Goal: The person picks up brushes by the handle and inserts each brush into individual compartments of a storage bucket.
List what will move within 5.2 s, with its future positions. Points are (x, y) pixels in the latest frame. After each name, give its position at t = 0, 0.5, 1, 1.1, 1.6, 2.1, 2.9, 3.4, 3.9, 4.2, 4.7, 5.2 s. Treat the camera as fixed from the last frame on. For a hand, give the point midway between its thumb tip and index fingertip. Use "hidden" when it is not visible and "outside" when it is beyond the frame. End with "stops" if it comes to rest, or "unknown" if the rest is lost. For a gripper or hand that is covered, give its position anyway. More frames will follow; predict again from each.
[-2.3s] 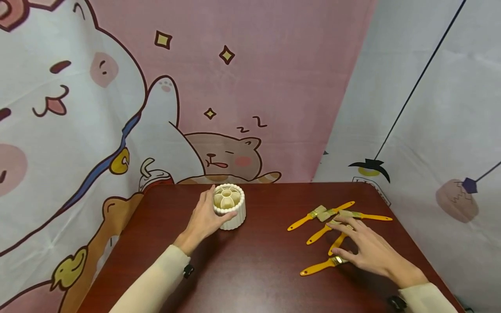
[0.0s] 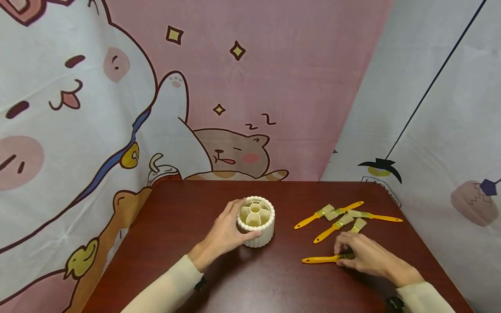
yellow-handled paintbrush: (328, 259) (326, 256) (324, 251) (324, 249) (319, 233) (318, 225) (315, 216) (305, 211) (291, 211) (284, 213) (275, 220) (272, 222)
right hand: (341, 261) (339, 260) (336, 255) (335, 252) (331, 238) (329, 227) (321, 218) (315, 210) (302, 208) (293, 213) (283, 222) (279, 226)

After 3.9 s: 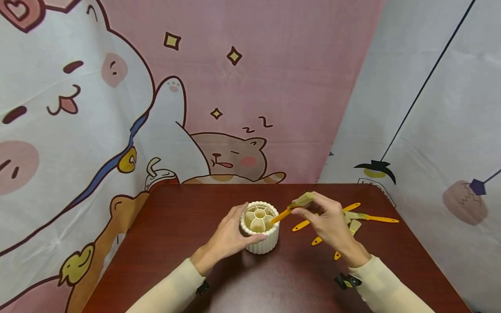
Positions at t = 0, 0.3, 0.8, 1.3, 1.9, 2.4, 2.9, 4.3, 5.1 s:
yellow-handled paintbrush: (288, 211) (280, 214) (272, 222) (271, 223) (273, 222) (262, 224) stops
yellow-handled paintbrush: (304, 224) (304, 224) (304, 224) (304, 224) (304, 224) (304, 224) (304, 224) (313, 219) (312, 218)
right hand: (300, 210) (290, 214) (281, 224) (277, 227) (280, 226) (297, 218) (310, 213) (318, 216) (317, 217)

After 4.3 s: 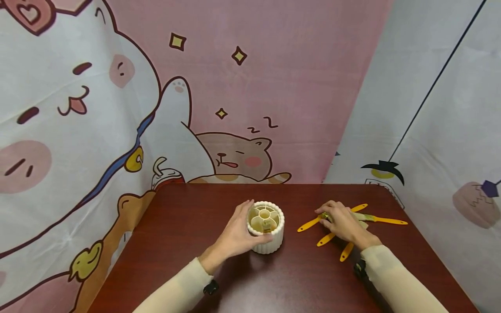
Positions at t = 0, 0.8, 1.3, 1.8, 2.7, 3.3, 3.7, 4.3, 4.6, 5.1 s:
yellow-handled paintbrush: (316, 220) (315, 219) (316, 219) (315, 219) (309, 211) (307, 209) (307, 208) (311, 206) (307, 204) (297, 205)
right hand: (324, 217) (323, 218) (322, 219) (323, 219) (320, 215) (316, 212) (316, 211) (318, 206) (314, 203) (305, 204)

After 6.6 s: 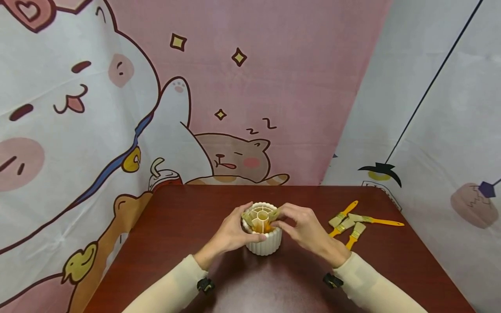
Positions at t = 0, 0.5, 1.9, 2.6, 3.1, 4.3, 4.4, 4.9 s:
yellow-handled paintbrush: (270, 222) (268, 224) (253, 226) stops
yellow-handled paintbrush: (344, 212) (344, 212) (344, 212) (344, 212) (336, 216) (328, 212) stops
right hand: (278, 225) (276, 227) (298, 224) (333, 214) (344, 218) (337, 217) stops

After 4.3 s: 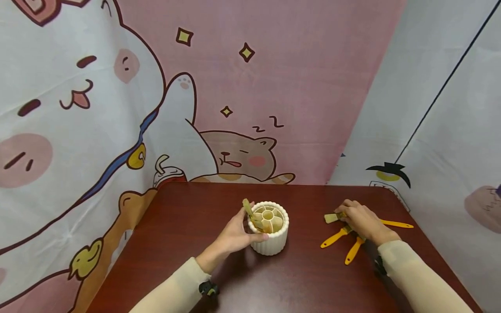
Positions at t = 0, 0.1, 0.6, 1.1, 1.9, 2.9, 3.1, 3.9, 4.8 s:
yellow-handled paintbrush: (342, 216) (343, 215) (341, 215) (334, 209) (323, 207) (294, 211) (290, 211) (276, 222) (274, 227)
right hand: (344, 218) (344, 218) (344, 218) (338, 211) (323, 208) (301, 212) (297, 213) (284, 223) (282, 231)

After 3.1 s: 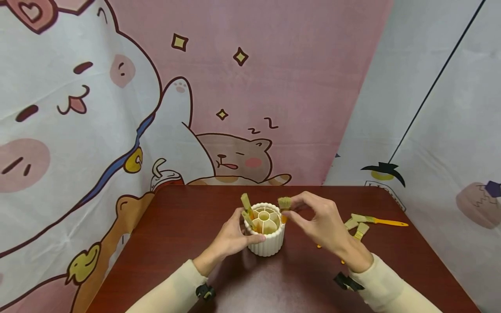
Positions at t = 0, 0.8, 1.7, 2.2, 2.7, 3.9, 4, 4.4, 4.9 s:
yellow-handled paintbrush: (284, 210) (272, 225) (272, 232) (271, 233) (272, 235) (267, 234) stops
yellow-handled paintbrush: (348, 225) (348, 225) (348, 225) (348, 225) (348, 225) (348, 225) (348, 225) (348, 225) (344, 241)
right hand: (292, 212) (279, 223) (278, 231) (276, 234) (277, 235) (298, 225) (300, 224) (317, 221) (343, 226)

